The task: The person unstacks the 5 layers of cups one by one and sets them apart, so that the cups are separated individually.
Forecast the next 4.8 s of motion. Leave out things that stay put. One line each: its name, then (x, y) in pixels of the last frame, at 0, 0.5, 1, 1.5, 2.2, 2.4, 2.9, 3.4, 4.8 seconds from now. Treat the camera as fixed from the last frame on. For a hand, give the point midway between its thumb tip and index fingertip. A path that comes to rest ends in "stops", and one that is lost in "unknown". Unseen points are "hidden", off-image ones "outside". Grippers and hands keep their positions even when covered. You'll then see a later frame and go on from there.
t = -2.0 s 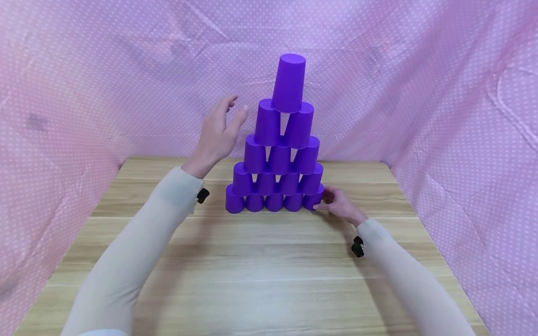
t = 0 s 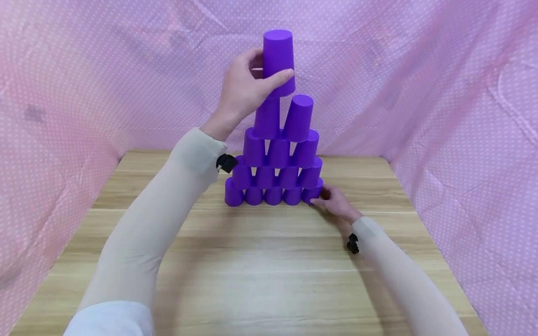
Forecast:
purple plastic cup: (278, 63) (208, 81) (176, 153) (130, 183) (105, 188) (107, 185) (112, 183) stops
left hand: (280, 61) (210, 78) (171, 150) (121, 183) (95, 189) (97, 188) (97, 174) (115, 133) (267, 116)

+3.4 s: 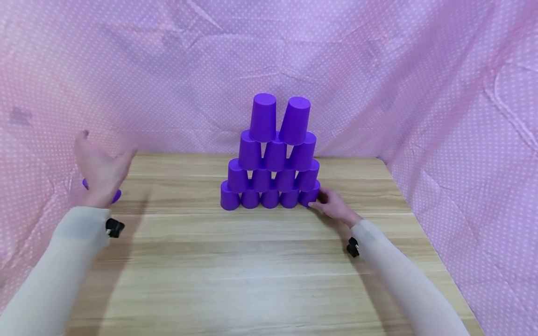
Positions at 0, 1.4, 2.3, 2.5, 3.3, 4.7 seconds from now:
purple plastic cup: (263, 118) (264, 116) (248, 107) (229, 107) (183, 156) (134, 192)
left hand: (105, 135) (263, 118) (249, 108) (231, 106) (181, 156) (127, 193)

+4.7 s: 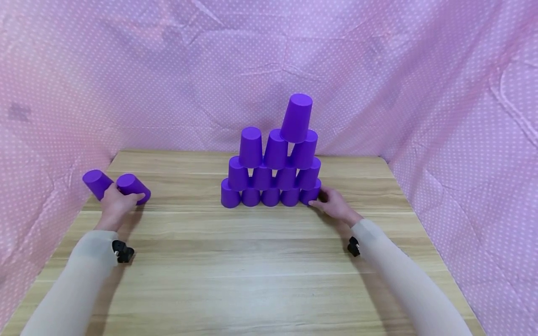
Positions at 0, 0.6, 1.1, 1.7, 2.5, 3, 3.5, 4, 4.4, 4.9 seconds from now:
purple plastic cup: (297, 118) (297, 118) (297, 118) (297, 118) (297, 118) (297, 118) (297, 117) (294, 112) (269, 113) (212, 126)
left hand: (127, 191) (118, 191) (120, 190) (118, 165) (237, 121) (284, 117) (303, 119) (299, 113) (274, 111) (216, 122)

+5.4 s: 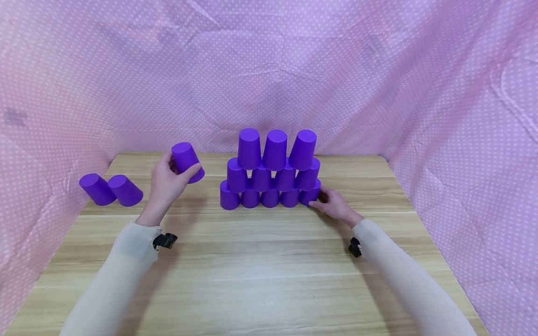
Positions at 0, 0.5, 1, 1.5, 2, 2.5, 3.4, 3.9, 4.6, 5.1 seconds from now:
purple plastic cup: (187, 162) (165, 188) (156, 193) stops
purple plastic cup: (249, 148) (249, 148) (249, 148) (249, 148) (249, 148) (249, 148) (249, 148) (253, 149) (239, 147) (203, 154)
left hand: (187, 158) (160, 185) (150, 193) (146, 193) (145, 188) (160, 155) (242, 149) (247, 149) (233, 145) (197, 154)

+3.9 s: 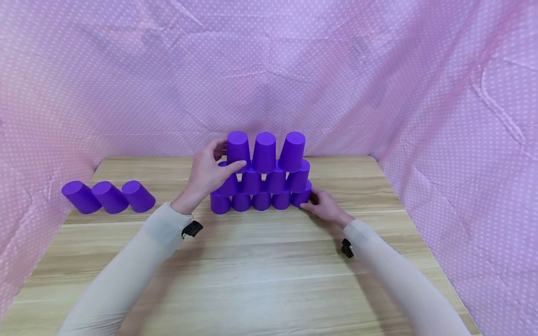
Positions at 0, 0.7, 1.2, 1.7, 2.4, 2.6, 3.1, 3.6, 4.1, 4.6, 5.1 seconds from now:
purple plastic cup: (239, 151) (225, 150) (189, 158) (178, 186) (164, 195) stops
left hand: (235, 151) (220, 148) (184, 157) (172, 185) (156, 195) (156, 195) (157, 177) (200, 155) (251, 153) (264, 152) (259, 151)

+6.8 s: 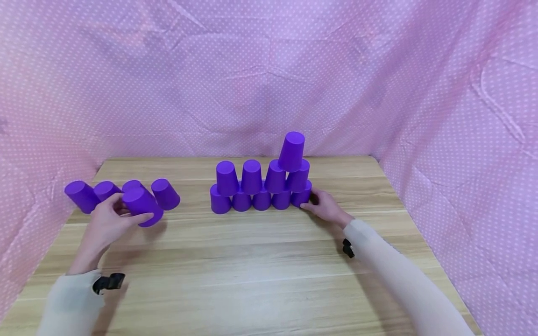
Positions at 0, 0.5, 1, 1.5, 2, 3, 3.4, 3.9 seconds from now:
purple plastic cup: (143, 206) (101, 217) (76, 222) stops
left hand: (137, 209) (94, 218) (70, 225) (69, 218) (87, 183) (243, 154) (271, 152) (291, 147)

